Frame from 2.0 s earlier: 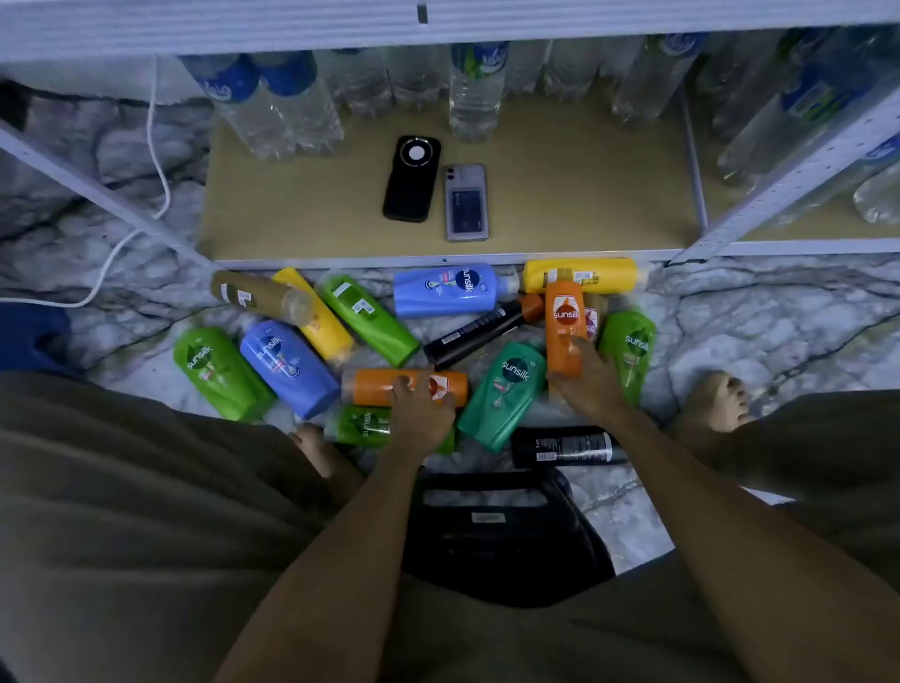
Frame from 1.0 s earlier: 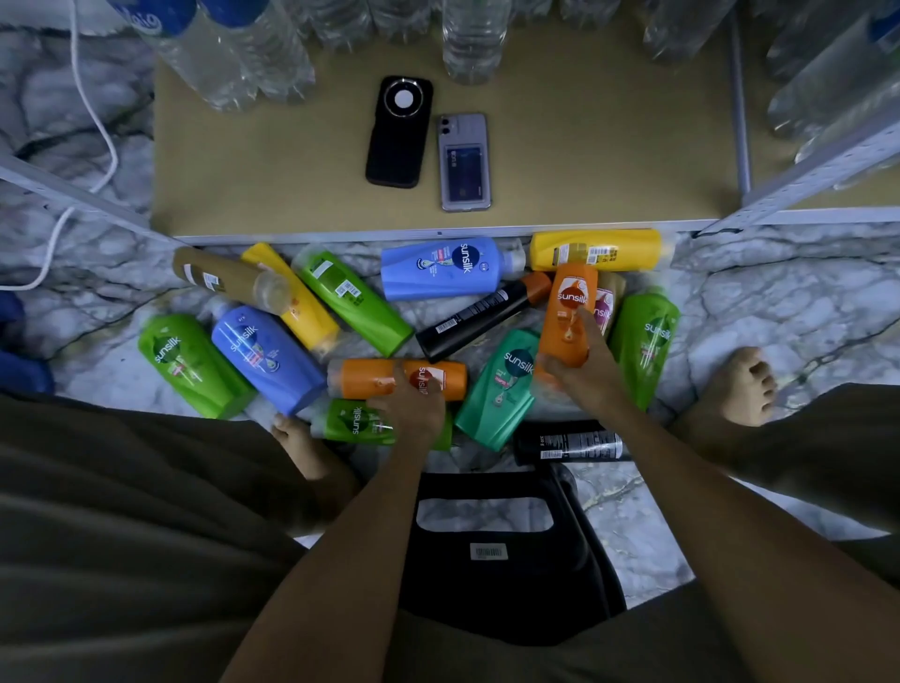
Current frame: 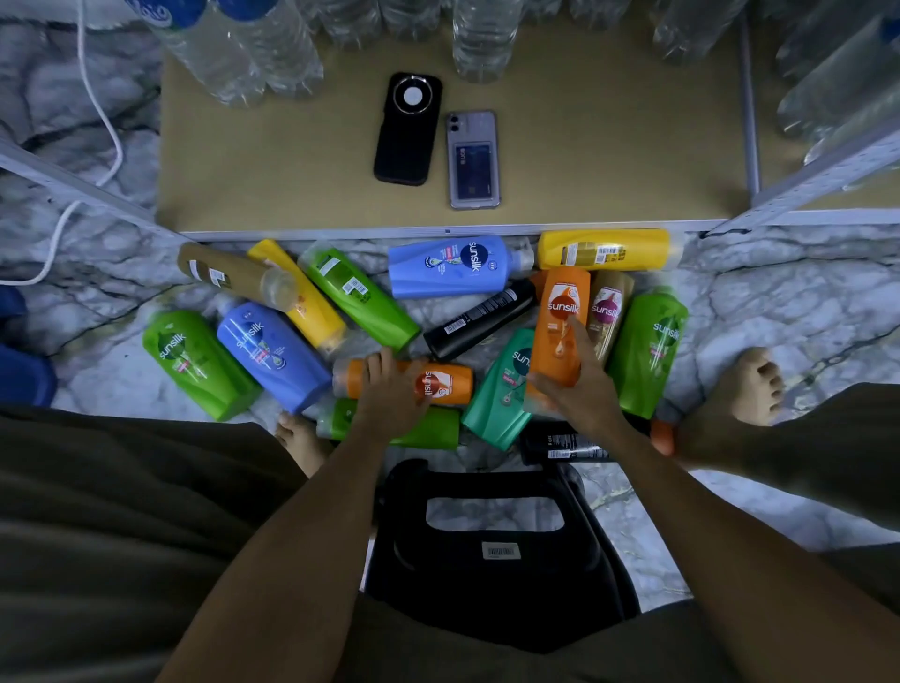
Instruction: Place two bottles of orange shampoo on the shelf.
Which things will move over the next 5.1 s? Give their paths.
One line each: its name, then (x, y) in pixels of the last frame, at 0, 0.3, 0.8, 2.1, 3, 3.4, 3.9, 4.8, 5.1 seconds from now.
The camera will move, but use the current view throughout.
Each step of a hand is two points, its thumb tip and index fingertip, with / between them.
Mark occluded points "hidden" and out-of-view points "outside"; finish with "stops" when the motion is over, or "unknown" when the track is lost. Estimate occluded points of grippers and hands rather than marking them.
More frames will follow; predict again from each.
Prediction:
orange Sunsilk bottle: (404, 382) (403, 384) (404, 390) (411, 304) hidden hidden hidden hidden hidden
orange Sunsilk bottle: (558, 335) (557, 336) (565, 344) (635, 313) hidden hidden hidden hidden hidden
left hand: (429, 397)/(414, 362) (427, 409)/(415, 366) (406, 404)/(431, 364) (410, 344)/(388, 155) unknown
right hand: (529, 376)/(573, 316) (527, 376)/(569, 317) (536, 371)/(579, 320) (585, 343)/(639, 167) unknown

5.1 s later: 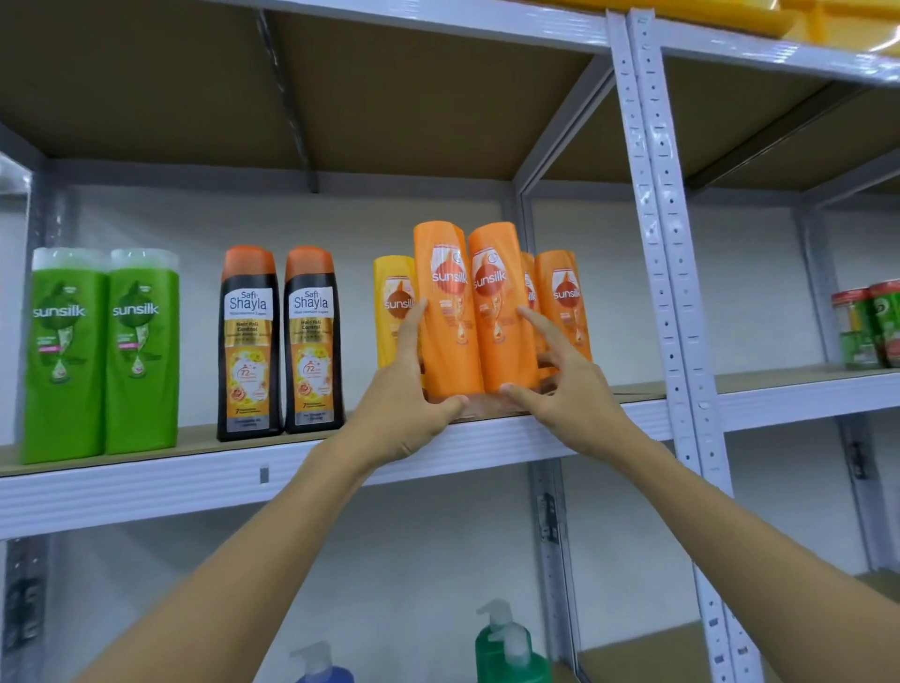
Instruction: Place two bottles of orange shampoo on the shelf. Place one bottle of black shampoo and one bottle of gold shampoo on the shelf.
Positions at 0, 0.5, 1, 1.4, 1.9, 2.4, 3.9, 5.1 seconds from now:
orange Sunsilk bottle: (449, 318) (538, 315) (547, 316) (547, 318) (546, 318) stops
orange Sunsilk bottle: (503, 315) (593, 313) (597, 314) (595, 314) stops
left hand: (467, 397)/(425, 297) (567, 387)/(520, 295) (574, 388)/(530, 300) (577, 388)/(531, 301) (563, 394)/(535, 334) (514, 616)/(517, 545) unknown
right hand: (500, 382)/(522, 306) (585, 375)/(610, 305) (590, 378)/(613, 307) (587, 380)/(610, 309) (595, 388)/(620, 334) (584, 578)/(594, 523) outside unknown

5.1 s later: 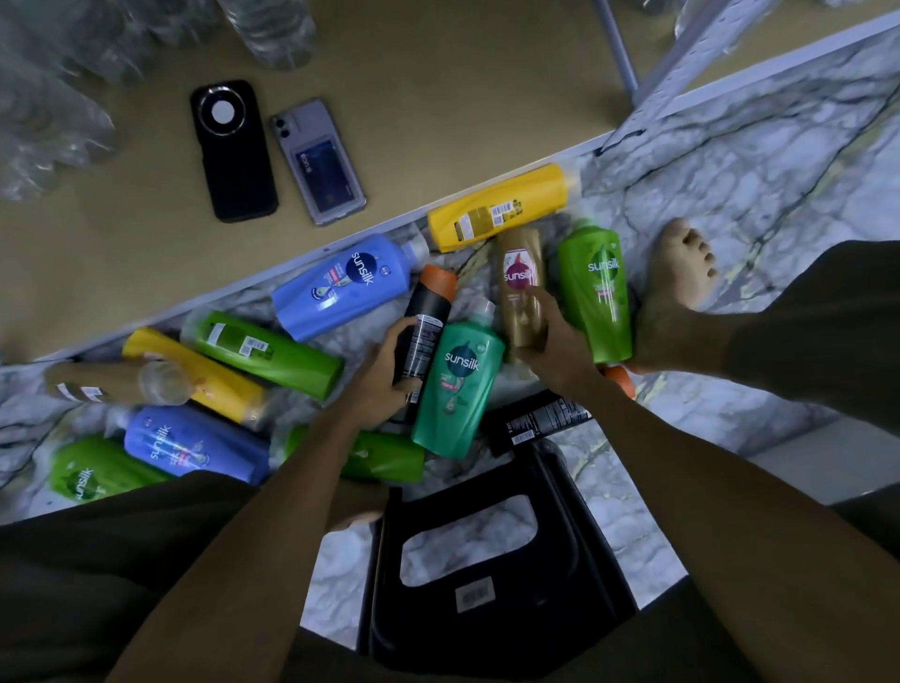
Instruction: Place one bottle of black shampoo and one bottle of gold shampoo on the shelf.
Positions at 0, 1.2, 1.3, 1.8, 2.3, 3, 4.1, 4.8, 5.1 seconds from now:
black shampoo bottle with orange cap: (420, 338) (432, 411) (432, 413) (359, 459) hidden hidden hidden hidden hidden
gold Sunsilk bottle: (522, 296) (500, 353) (494, 357) (495, 352) hidden hidden hidden hidden hidden
left hand: (415, 384)/(416, 320) (440, 412)/(413, 359) (442, 412)/(409, 355) (424, 484)/(315, 305) unknown
right hand: (517, 353)/(532, 289) (503, 365)/(506, 314) (497, 378)/(500, 315) (500, 420)/(493, 248) unknown

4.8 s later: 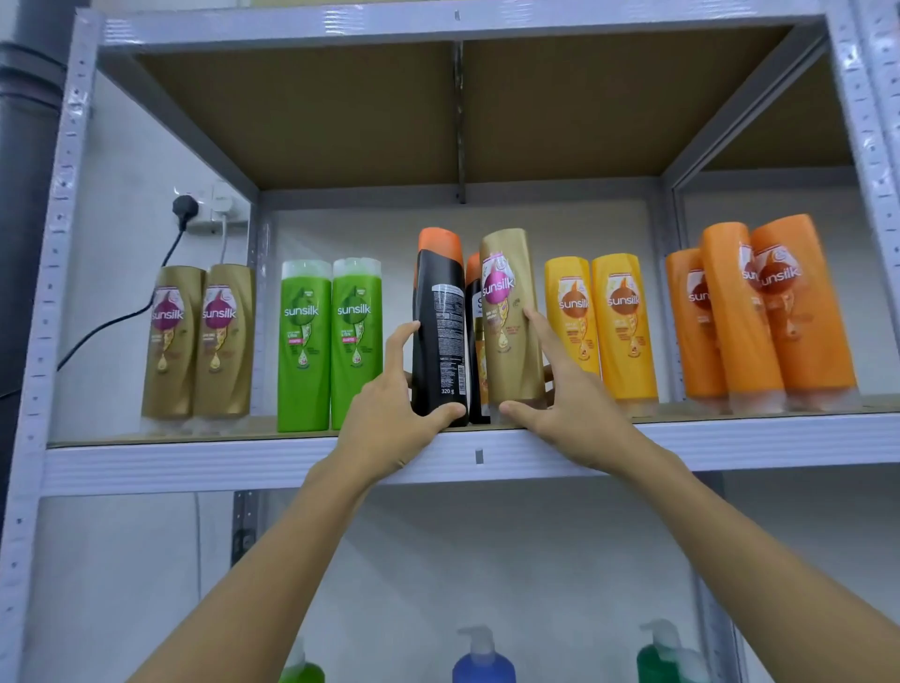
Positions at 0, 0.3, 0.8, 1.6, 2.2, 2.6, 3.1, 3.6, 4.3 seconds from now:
gold Sunsilk bottle: (512, 327) (505, 319) (355, 298) (197, 338) (198, 338) (206, 338) (196, 338) (137, 336) (124, 341)
left hand: (459, 405)/(415, 321) (447, 409)/(394, 341) (293, 462)/(288, 428) (131, 467)/(141, 437) (175, 417)/(166, 367) (216, 405)/(190, 345) (216, 415)/(187, 350) (173, 416)/(125, 358) (158, 413)/(115, 359)
right hand: (497, 405)/(528, 301) (495, 398)/(526, 297) (341, 388)/(370, 279) (179, 410)/(221, 322) (230, 425)/(244, 348) (253, 438)/(256, 365) (248, 434)/(257, 369) (220, 435)/(235, 387) (195, 442)/(210, 399)

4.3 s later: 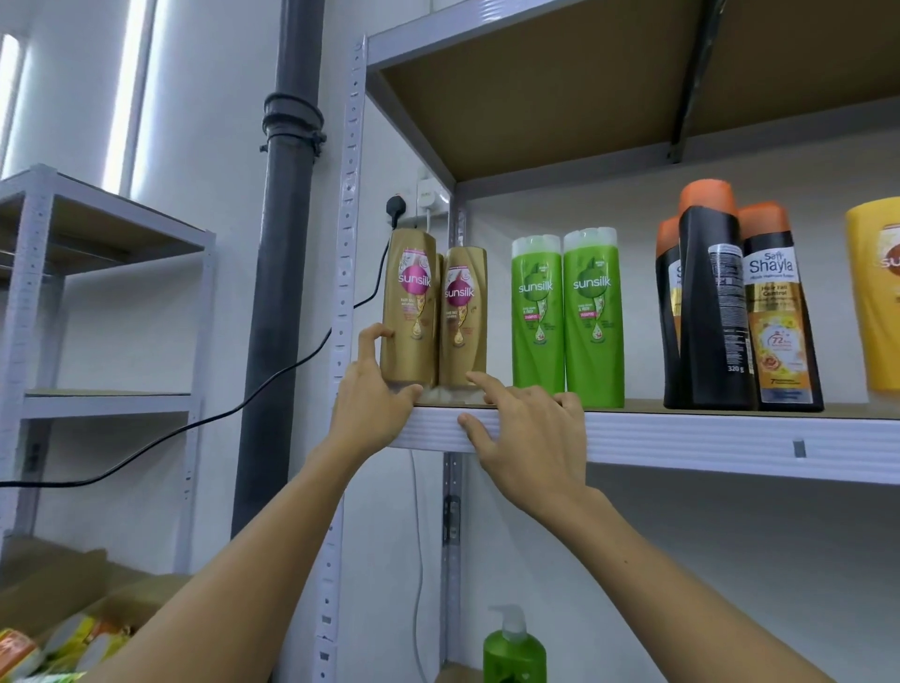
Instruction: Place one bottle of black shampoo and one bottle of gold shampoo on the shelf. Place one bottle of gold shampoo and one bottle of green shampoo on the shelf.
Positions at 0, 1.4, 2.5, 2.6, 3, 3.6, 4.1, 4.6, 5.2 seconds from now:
left hand: (421, 381)/(392, 332) outside outside outside outside outside outside outside outside
right hand: (466, 407)/(471, 369) outside outside outside outside unknown

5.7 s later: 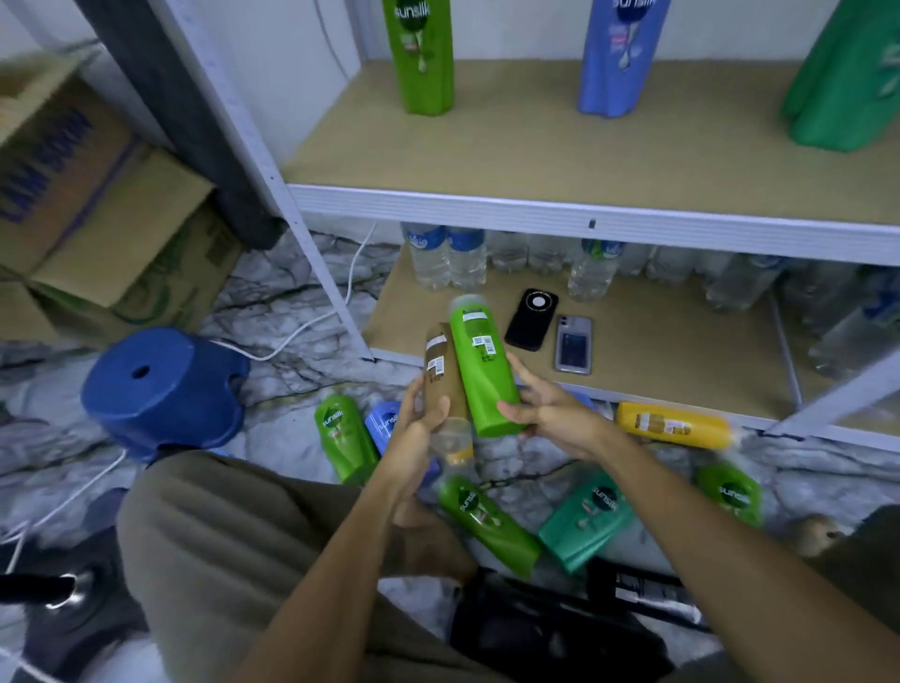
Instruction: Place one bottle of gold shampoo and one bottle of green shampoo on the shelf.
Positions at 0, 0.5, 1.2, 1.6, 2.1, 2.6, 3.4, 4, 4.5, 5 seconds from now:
gold Sunsilk bottle: (446, 393) (387, 191) hidden hidden hidden hidden hidden hidden hidden hidden
green shampoo bottle with white cap: (484, 365) (456, 167) hidden hidden hidden hidden hidden hidden hidden hidden
left hand: (447, 402)/(432, 377) (420, 259)/(378, 193) unknown
right hand: (501, 414)/(506, 358) (485, 271)/(499, 147) unknown

